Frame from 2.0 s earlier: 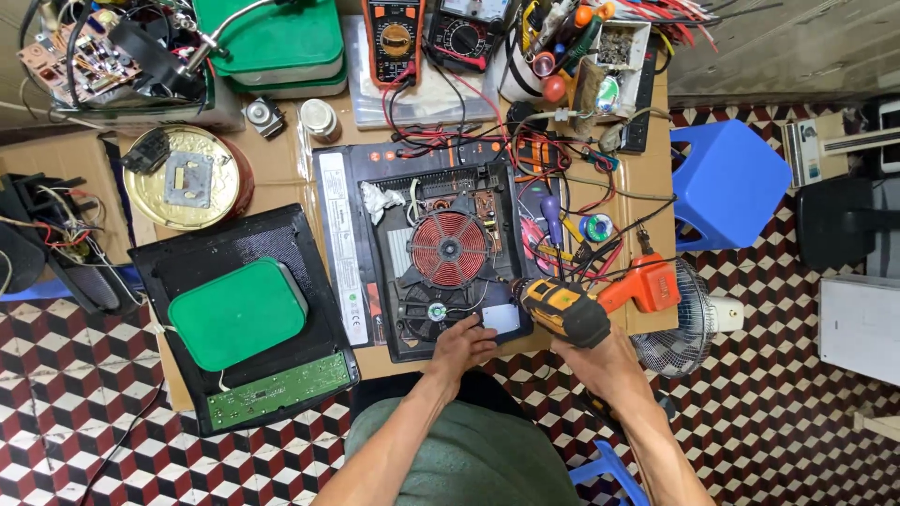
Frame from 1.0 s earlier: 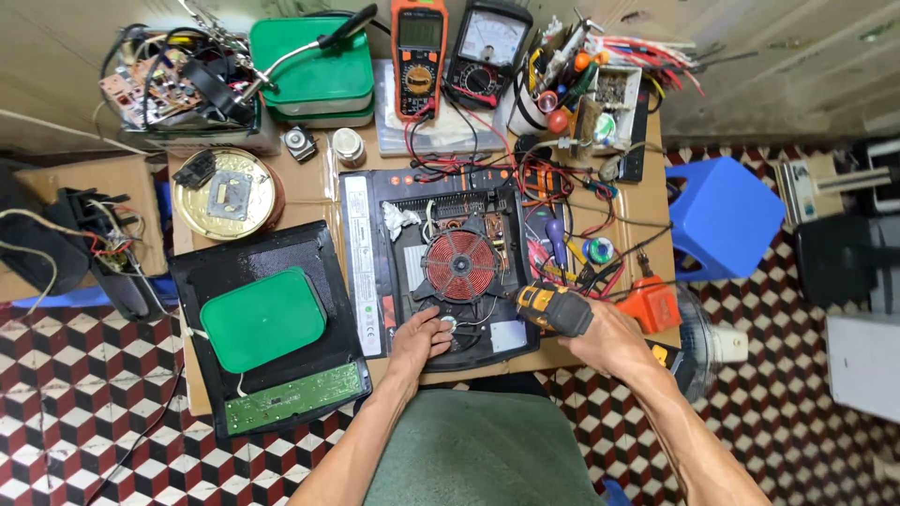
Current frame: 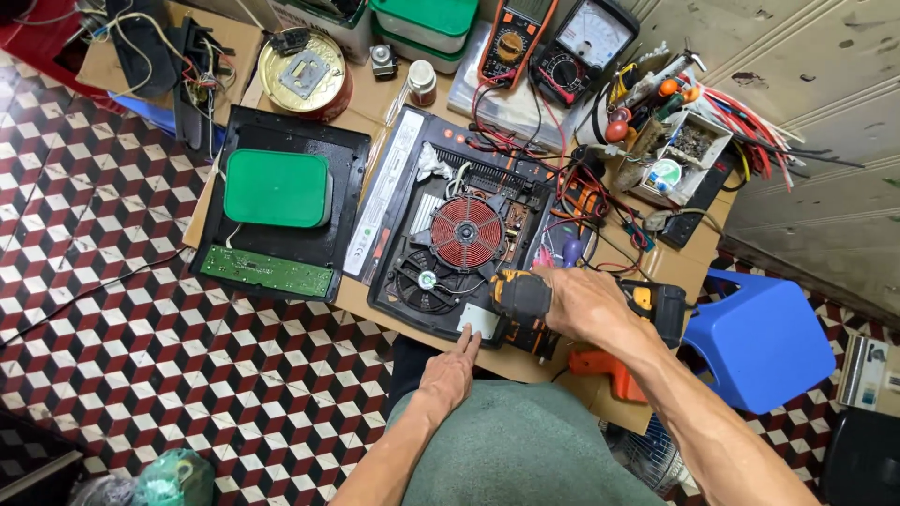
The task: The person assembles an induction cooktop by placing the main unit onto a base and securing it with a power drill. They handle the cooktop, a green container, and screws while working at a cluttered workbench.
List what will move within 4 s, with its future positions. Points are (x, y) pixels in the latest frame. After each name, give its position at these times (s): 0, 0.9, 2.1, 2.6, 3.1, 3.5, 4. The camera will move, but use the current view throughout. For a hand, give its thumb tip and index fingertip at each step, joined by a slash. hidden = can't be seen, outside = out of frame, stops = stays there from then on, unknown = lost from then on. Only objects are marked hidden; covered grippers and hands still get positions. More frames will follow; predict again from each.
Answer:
yellow and black cordless drill: (526, 299) (709, 348) hidden (618, 287) stops
black cooktop base with coil and fan: (458, 247) (454, 243) (452, 257) (452, 257) (446, 266) (442, 240) (442, 240)
black Midea cooktop top panel: (281, 204) (281, 204) (281, 204) (281, 204) (281, 204) (281, 204) (258, 205)
plastic container with green lid: (277, 188) (277, 188) (277, 188) (277, 188) (257, 205) (157, 217) (148, 310)
left hand: (461, 375)/(475, 332) (478, 349)/(486, 325) (373, 311)/(365, 295) (266, 241)/(279, 246) (243, 228)/(251, 234) (129, 247)/(147, 247) (131, 342)/(140, 335)
right hand: (545, 311)/(531, 291) (661, 353)/(673, 331) unknown

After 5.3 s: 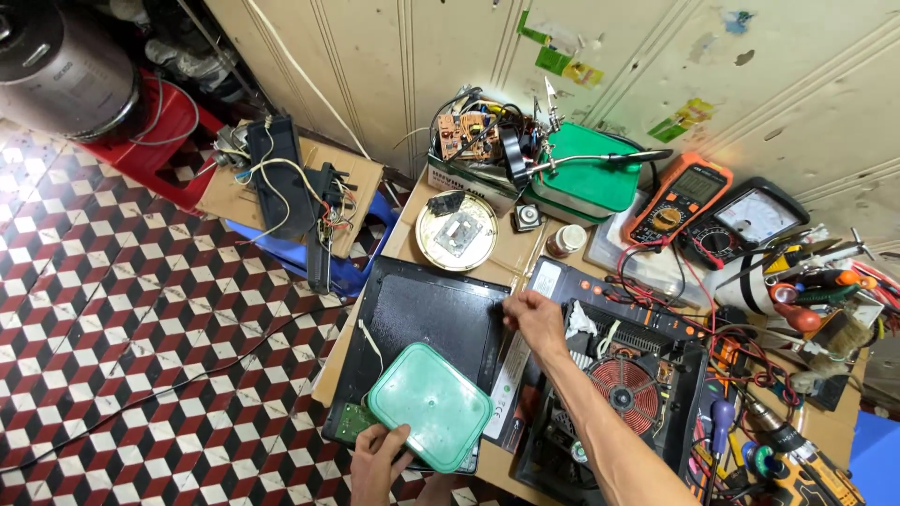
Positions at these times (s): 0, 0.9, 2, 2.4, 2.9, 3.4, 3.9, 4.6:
black Midea cooktop top panel: (422, 351) (435, 345) (425, 355) (446, 382) (596, 446) outside outside outside
plastic container with green lid: (429, 406) (320, 377) (328, 370) (326, 399) (395, 348) (439, 332) stops
left hand: (402, 423)/(386, 430) (298, 407)/(291, 399) (304, 399)/(315, 389) (302, 426)/(316, 416) (372, 376)/(371, 366) (581, 444)/(573, 434) (689, 461)/(656, 435) (692, 433)/(697, 433)
right hand: (508, 299)/(506, 301) (482, 404)/(498, 401) (459, 409)/(454, 421) (497, 436)/(494, 433) outside outside outside outside

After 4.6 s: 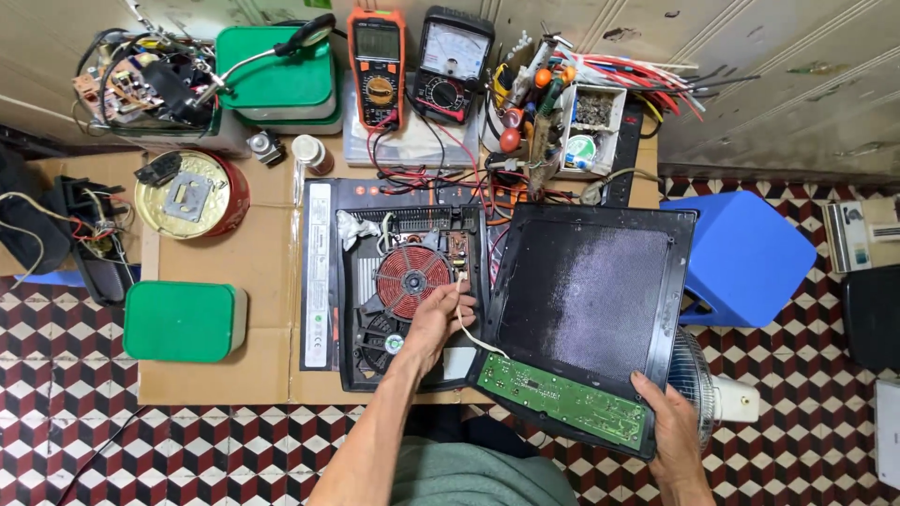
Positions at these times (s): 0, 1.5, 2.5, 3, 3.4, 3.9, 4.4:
black Midea cooktop top panel: (582, 320) (578, 310) (590, 303) (567, 308) (568, 297) stops
left hand: (456, 292)/(469, 288) (468, 292)/(476, 290) (465, 284)/(461, 285) (461, 279)/(451, 283) (460, 280)/(441, 276) (456, 276)/(450, 287) (457, 277)/(444, 272)
right hand: (644, 378)/(630, 380) (641, 343)/(635, 337) (650, 341)/(649, 334) (597, 368)/(608, 353) (590, 362)/(601, 340) stops

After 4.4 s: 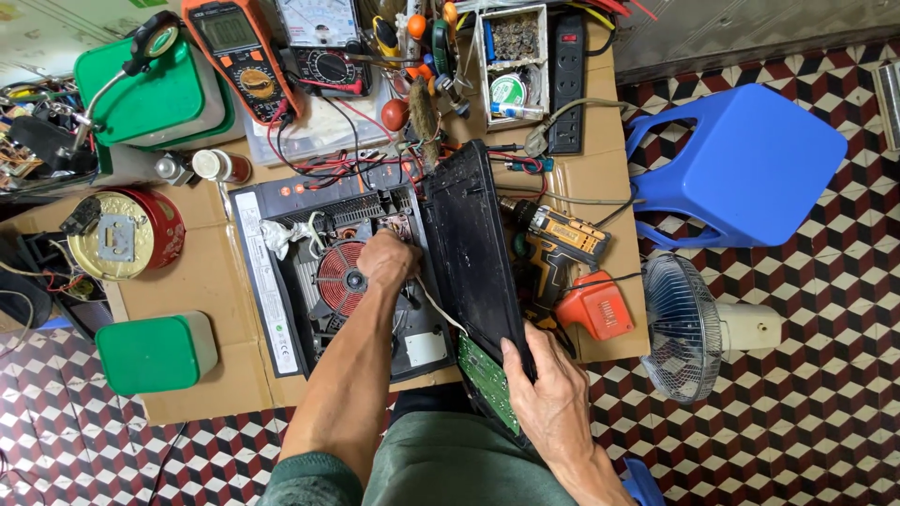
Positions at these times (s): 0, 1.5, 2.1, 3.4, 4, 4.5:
black Midea cooktop top panel: (481, 288) (473, 289) (472, 290) (474, 294) (403, 310) (360, 319)
left hand: (410, 260)/(398, 256) (413, 257)/(401, 262) (408, 255)/(404, 260) (439, 272)/(423, 254) (379, 337)/(379, 316) (286, 340)/(289, 322)
right hand: (507, 348)/(518, 324) (507, 341)/(523, 312) (505, 341)/(516, 316) (501, 336)/(512, 310) (462, 322)/(471, 298) (432, 309)/(448, 292)

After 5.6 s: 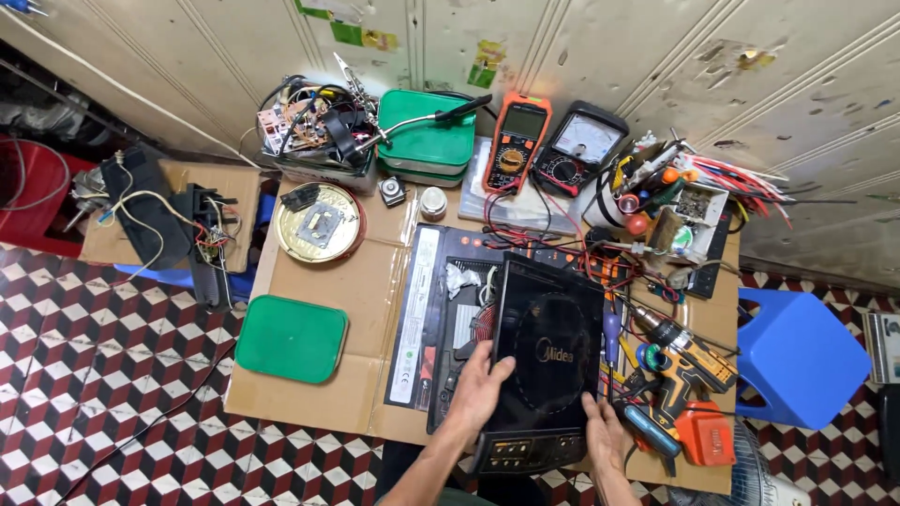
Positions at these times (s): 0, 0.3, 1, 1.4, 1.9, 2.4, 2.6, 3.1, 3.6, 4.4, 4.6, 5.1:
black Midea cooktop top panel: (543, 365) (566, 360) (571, 356) (566, 356) (566, 356) (551, 367) (547, 367) (536, 371) (511, 366) (515, 352) (515, 355) (519, 359)
crumpled white tissue: (461, 280) (461, 280) (465, 282) (427, 251) (382, 215) stops
left hand: (510, 359)/(505, 347) (548, 368)/(545, 353) (455, 287)/(460, 284) (402, 273)/(401, 269) (441, 297)/(443, 299) (497, 359)/(492, 348) (480, 358)/(476, 345) (459, 369)/(456, 358) (438, 368)/(431, 354) (441, 358)/(445, 363) (441, 358)/(441, 361) (483, 283)/(473, 258)
right hand: (586, 395)/(600, 398) (530, 406)/(568, 370) (531, 410)/(567, 355) (529, 412)/(567, 358) (529, 408)/(567, 359) (592, 387)/(617, 376) (610, 375)/(629, 371) (595, 368)/(621, 366) (564, 366)/(596, 359) (587, 377)/(589, 381) (585, 382)/(586, 387) (591, 348)/(586, 350)

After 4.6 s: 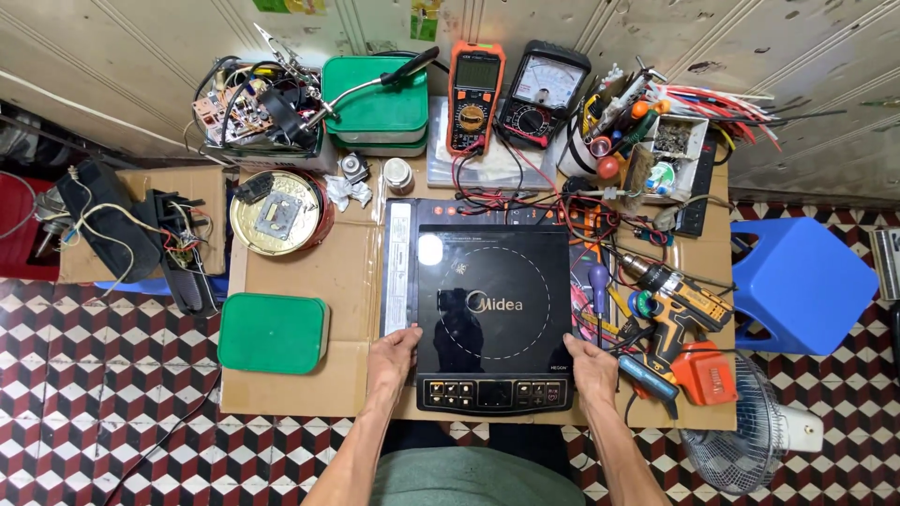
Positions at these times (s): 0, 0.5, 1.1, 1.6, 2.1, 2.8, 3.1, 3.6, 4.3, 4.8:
black cooktop base with coil and fan: hidden hidden hidden hidden hidden hidden hidden (479, 291) (468, 351) (460, 337)
black Midea cooktop top panel: (494, 318) (494, 321) (496, 322) (497, 322) (497, 319) (490, 326) (488, 321) (484, 296) (476, 421) (474, 403)
left hand: (418, 329)/(420, 333) (446, 248)/(434, 223) (472, 243)/(453, 214) (424, 365)/(419, 377) (429, 381)/(420, 391) (425, 360)/(425, 366) (434, 352)/(428, 345) (437, 322)/(410, 285) (427, 437)/(419, 394) (389, 357)/(390, 351)
right hand: (567, 337)/(570, 341) (568, 302)/(565, 305) (568, 294)/(563, 300) (572, 378)/(567, 387) (573, 387)/(567, 397) (567, 392)/(561, 406) (558, 396)/(550, 405) (490, 366)/(481, 362) (551, 373)/(543, 370) (547, 361)/(528, 379)

